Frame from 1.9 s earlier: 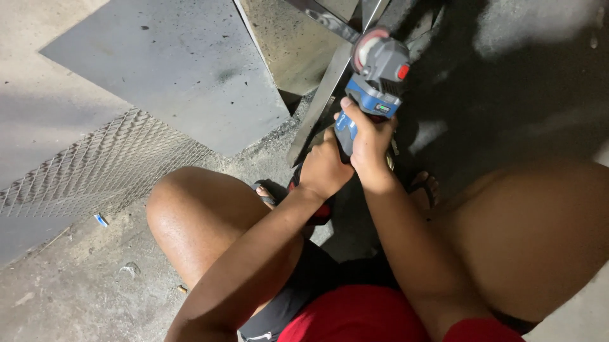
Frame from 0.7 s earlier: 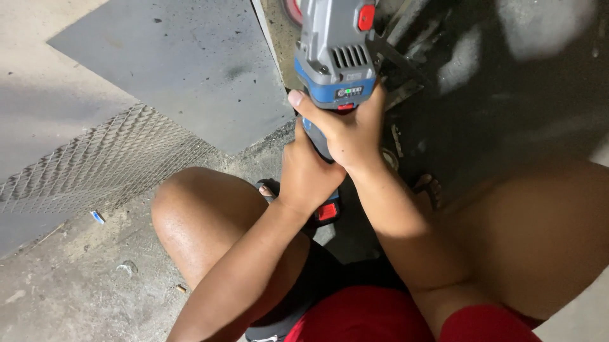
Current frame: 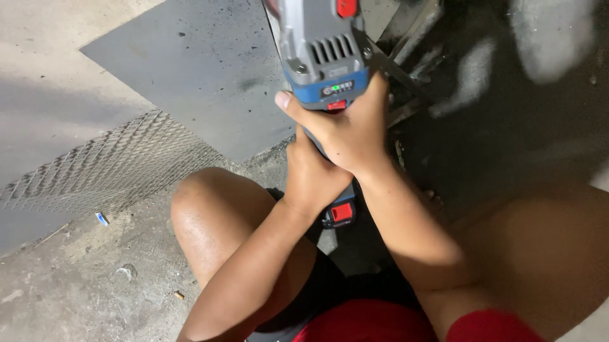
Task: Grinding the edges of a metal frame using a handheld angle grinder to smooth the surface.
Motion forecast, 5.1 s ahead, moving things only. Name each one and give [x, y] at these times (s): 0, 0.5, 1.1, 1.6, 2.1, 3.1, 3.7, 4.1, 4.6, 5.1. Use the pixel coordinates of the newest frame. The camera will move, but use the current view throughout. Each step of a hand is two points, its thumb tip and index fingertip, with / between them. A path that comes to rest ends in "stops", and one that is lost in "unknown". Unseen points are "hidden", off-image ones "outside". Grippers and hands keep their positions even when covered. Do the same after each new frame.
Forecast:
blue and grey cordless angle grinder: [326, 95] [338, 110] [329, 101] [373, 119] [375, 125] [387, 128] [388, 126] [385, 130] stops
left hand: [355, 146]/[322, 128] [356, 169]/[328, 131] [354, 159]/[324, 127] [372, 178]/[339, 151] [370, 178]/[343, 154] [370, 180]/[350, 155] stops
right hand: [289, 99]/[308, 72] [300, 115]/[316, 81] [290, 108]/[309, 73] [347, 117]/[365, 111] [354, 117]/[379, 118] [371, 120]/[384, 120] [373, 124]/[384, 122] [369, 125]/[381, 123] stops

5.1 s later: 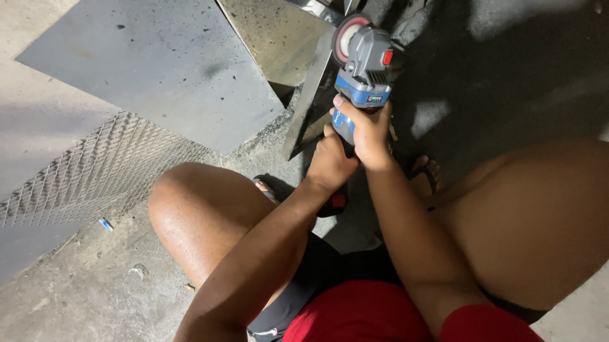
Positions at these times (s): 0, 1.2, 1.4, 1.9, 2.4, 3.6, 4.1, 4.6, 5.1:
blue and grey cordless angle grinder: [358, 97] [349, 107] [358, 101] [362, 96] [352, 106] [364, 102] [367, 94] [364, 104] [369, 100]
left hand: [354, 153]/[329, 130] [351, 165]/[323, 143] [351, 163]/[325, 139] [354, 156]/[328, 132] [354, 162]/[328, 140] [357, 163]/[337, 143] [358, 156]/[335, 135] stops
right hand: [335, 94]/[352, 87] [321, 106]/[347, 96] [333, 97]/[354, 89] [336, 94]/[354, 87] [321, 103]/[341, 93] [336, 97]/[361, 97] [342, 90]/[361, 86] [332, 99]/[362, 94] [347, 97]/[364, 95]

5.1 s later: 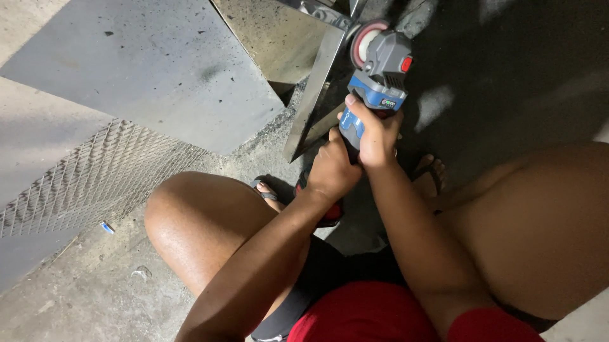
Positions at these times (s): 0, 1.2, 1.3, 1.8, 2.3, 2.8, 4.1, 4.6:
left hand: [359, 156]/[336, 139] [358, 158]/[335, 140] [359, 157]/[336, 140] [360, 158]/[335, 141] [359, 160]/[332, 140] [358, 160]/[332, 144] [352, 160]/[325, 138] [344, 162]/[323, 134]
right hand: [347, 98]/[365, 95] [348, 99]/[366, 95] [345, 99]/[363, 92] [350, 99]/[363, 96] [344, 100]/[360, 95] [339, 101]/[355, 95] [340, 99]/[357, 93] [344, 104]/[350, 87]

